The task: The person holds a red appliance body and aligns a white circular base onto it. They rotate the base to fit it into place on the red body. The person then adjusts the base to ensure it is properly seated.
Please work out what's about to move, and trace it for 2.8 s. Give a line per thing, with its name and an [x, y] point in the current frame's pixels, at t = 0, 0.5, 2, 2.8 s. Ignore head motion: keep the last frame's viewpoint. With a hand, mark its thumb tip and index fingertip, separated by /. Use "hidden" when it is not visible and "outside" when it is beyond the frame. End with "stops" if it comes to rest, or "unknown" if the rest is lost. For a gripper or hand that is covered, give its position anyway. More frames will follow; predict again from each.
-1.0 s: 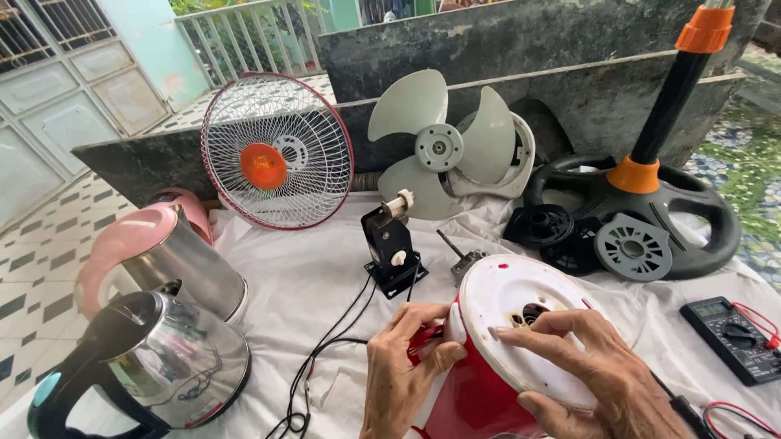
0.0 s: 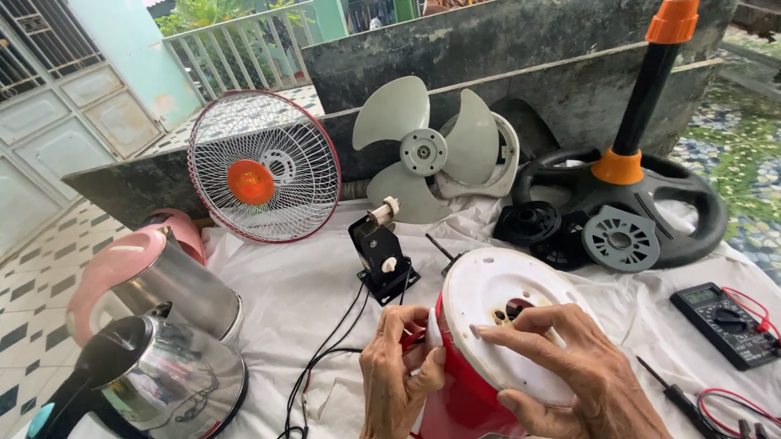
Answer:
left hand: [445, 344]/[429, 322] [446, 344]/[431, 320] [419, 350]/[419, 324] [449, 354]/[439, 322]

